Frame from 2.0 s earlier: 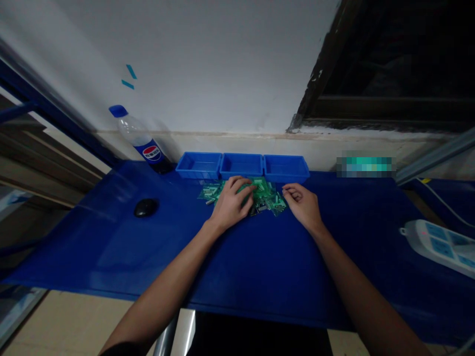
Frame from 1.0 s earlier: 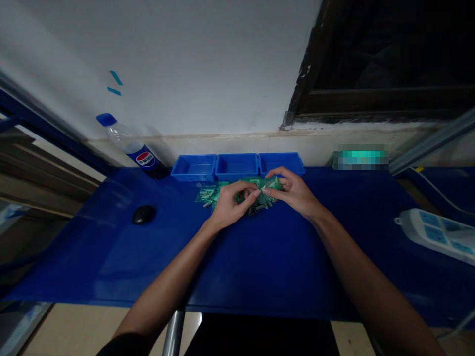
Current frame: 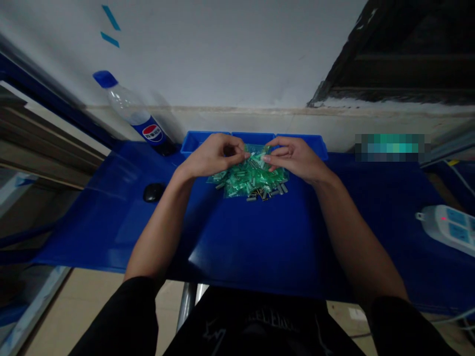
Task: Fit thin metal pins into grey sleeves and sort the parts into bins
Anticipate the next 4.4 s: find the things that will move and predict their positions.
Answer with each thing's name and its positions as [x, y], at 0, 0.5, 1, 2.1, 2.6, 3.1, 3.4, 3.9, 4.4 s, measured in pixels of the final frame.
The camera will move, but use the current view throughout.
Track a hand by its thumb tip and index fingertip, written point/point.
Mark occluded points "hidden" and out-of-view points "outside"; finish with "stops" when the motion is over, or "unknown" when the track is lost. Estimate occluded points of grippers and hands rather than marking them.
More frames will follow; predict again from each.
small green plastic bag: [256, 156] [227, 150] [200, 145] [200, 145] hidden hidden hidden hidden hidden
small green plastic bag: hidden hidden hidden [266, 145] [234, 133] [203, 143] [203, 143] [203, 143] hidden
small green plastic bag: hidden hidden hidden hidden [294, 205] [293, 206] [286, 185] [265, 152] [225, 140]
left hand: [251, 159]/[243, 164] [227, 141]/[222, 143] [250, 167]/[253, 162] [262, 154]/[255, 161] [230, 139]/[228, 140] [252, 158]/[253, 154] [262, 156]/[259, 158] [260, 155]/[255, 159] [226, 141]/[225, 139]
right hand: [259, 159]/[263, 154] [271, 168]/[275, 160] [269, 174]/[275, 162] [266, 157]/[269, 159] [286, 186]/[287, 174] [293, 200]/[289, 186] [287, 179]/[293, 172] [268, 161]/[277, 152] [279, 165]/[284, 161]

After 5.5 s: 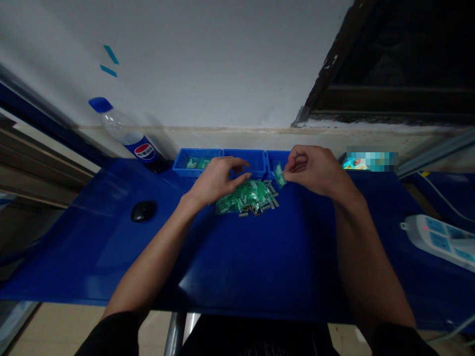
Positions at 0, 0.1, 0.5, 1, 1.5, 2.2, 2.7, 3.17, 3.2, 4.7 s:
small green plastic bag: [279, 176] [274, 178] [264, 178] [209, 149] [198, 162] hidden hidden hidden hidden hidden
small green plastic bag: hidden hidden hidden hidden [267, 187] [255, 170] [212, 161] hidden hidden hidden
left hand: [251, 175]/[252, 169] [254, 176]/[255, 163] [255, 181]/[257, 174] [209, 154]/[209, 149] [247, 176]/[249, 172] [252, 173]/[253, 172] [219, 162]/[220, 156] [240, 168]/[242, 165] [241, 169]/[243, 166] [245, 171]/[246, 165]
right hand: [283, 177]/[288, 171] [278, 178]/[286, 170] [268, 179]/[285, 166] [269, 186]/[275, 182] [270, 186]/[274, 178] [261, 174]/[265, 164] [256, 195]/[263, 183] [262, 182]/[263, 177] [262, 181]/[264, 176] [261, 174]/[270, 169]

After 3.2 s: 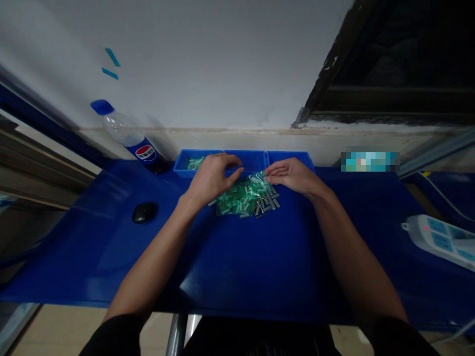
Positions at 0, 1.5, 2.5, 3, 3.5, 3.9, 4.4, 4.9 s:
small green plastic bag: hidden [260, 177] [210, 161] hidden hidden hidden hidden hidden
small green plastic bag: hidden hidden [247, 202] [256, 180] [232, 162] hidden hidden hidden
small green plastic bag: hidden hidden hidden hidden hidden [247, 187] [253, 184] [233, 163]
left hand: [242, 169]/[244, 167] [245, 172]/[247, 166] [220, 160]/[218, 154] [252, 176]/[252, 169] [230, 166]/[230, 161] [226, 166]/[227, 161] [243, 172]/[243, 169] [229, 163]/[230, 158]
right hand: [263, 182]/[264, 177] [262, 175]/[271, 170] [247, 203]/[258, 196] [261, 179]/[271, 171] [254, 175]/[262, 178] [247, 192]/[258, 189] [257, 180]/[260, 175] [245, 179]/[252, 172]

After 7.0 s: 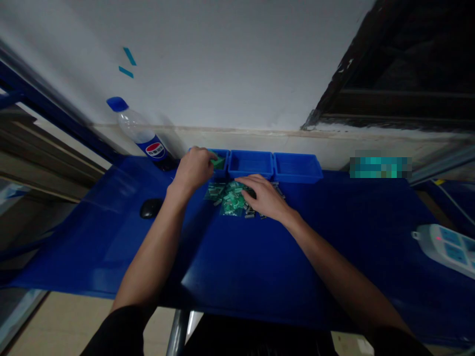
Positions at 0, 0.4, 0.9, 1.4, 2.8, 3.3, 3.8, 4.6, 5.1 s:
small green plastic bag: hidden [239, 186] [246, 174] [213, 160] hidden hidden hidden hidden hidden
small green plastic bag: hidden hidden hidden hidden [233, 160] [212, 159] [212, 159] hidden hidden
small green plastic bag: [215, 193] [215, 193] [215, 193] [215, 193] [215, 193] [215, 193] [219, 192] [242, 181] [214, 160]
left hand: [211, 165]/[218, 163] [231, 186]/[238, 183] [244, 173]/[248, 170] [205, 157]/[210, 153] [229, 162]/[229, 159] [209, 163]/[212, 160] [212, 195]/[224, 183] [240, 175]/[247, 170] [212, 154]/[217, 153]
right hand: [243, 191]/[233, 183] [247, 182]/[240, 182] [251, 173]/[254, 169] [245, 182]/[244, 175] [247, 176]/[256, 169] [247, 179]/[251, 174] [246, 180]/[249, 175] [245, 185]/[247, 180] [251, 174]/[252, 173]

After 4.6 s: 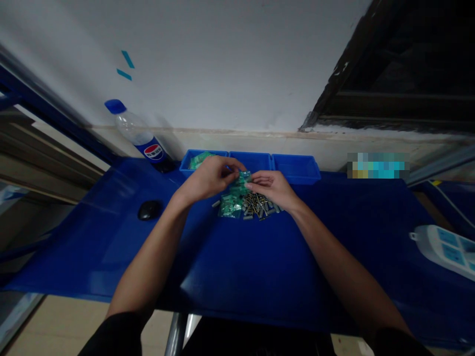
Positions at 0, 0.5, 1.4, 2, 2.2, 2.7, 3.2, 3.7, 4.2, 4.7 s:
small green plastic bag: [240, 183] [212, 162] hidden hidden hidden hidden hidden hidden hidden hidden
small green plastic bag: [232, 204] [232, 204] [233, 200] [241, 169] [216, 163] [214, 161] [212, 161] hidden hidden hidden
small green plastic bag: hidden [231, 209] [231, 209] [231, 209] [231, 209] [231, 209] [234, 207] [247, 188] [214, 156] [214, 160]
left hand: [238, 176]/[246, 172] [210, 156]/[216, 154] [225, 205]/[234, 191] [235, 170]/[236, 167] [213, 160]/[219, 159] [214, 170]/[223, 168] [225, 213]/[230, 199] [245, 184]/[241, 186] [211, 153]/[215, 149] [210, 169]/[220, 166]
right hand: [244, 187]/[246, 181] [250, 175]/[251, 174] [252, 174]/[252, 173] [246, 185]/[248, 181] [248, 181]/[248, 179] [248, 179]/[248, 179] [250, 178]/[250, 179] [247, 194]/[247, 190] [250, 182]/[247, 179] [250, 180]/[247, 179]

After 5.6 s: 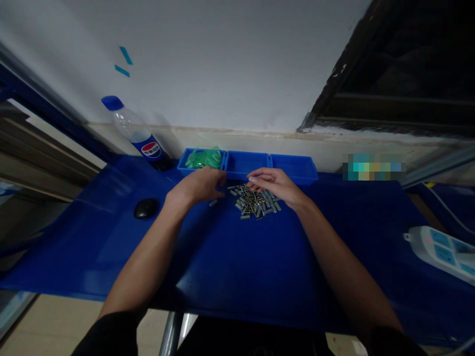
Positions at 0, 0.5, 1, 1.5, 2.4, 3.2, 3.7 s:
small grey sleeve: [213, 203] [220, 200] [248, 183] [252, 182] [254, 166] stops
small grey sleeve: [232, 188] [232, 188] hidden hidden [233, 185] [259, 170] [257, 170]
left hand: [221, 193]/[223, 186] [213, 201]/[221, 197] [246, 188]/[246, 184] [238, 189]/[243, 184] [228, 186]/[236, 183] [241, 190]/[243, 186] unknown
right hand: [250, 180]/[247, 179] [251, 180]/[249, 179] [255, 191]/[252, 185] [255, 185]/[254, 183] [260, 174]/[258, 173] [258, 174]/[257, 169] [261, 169]/[260, 167]

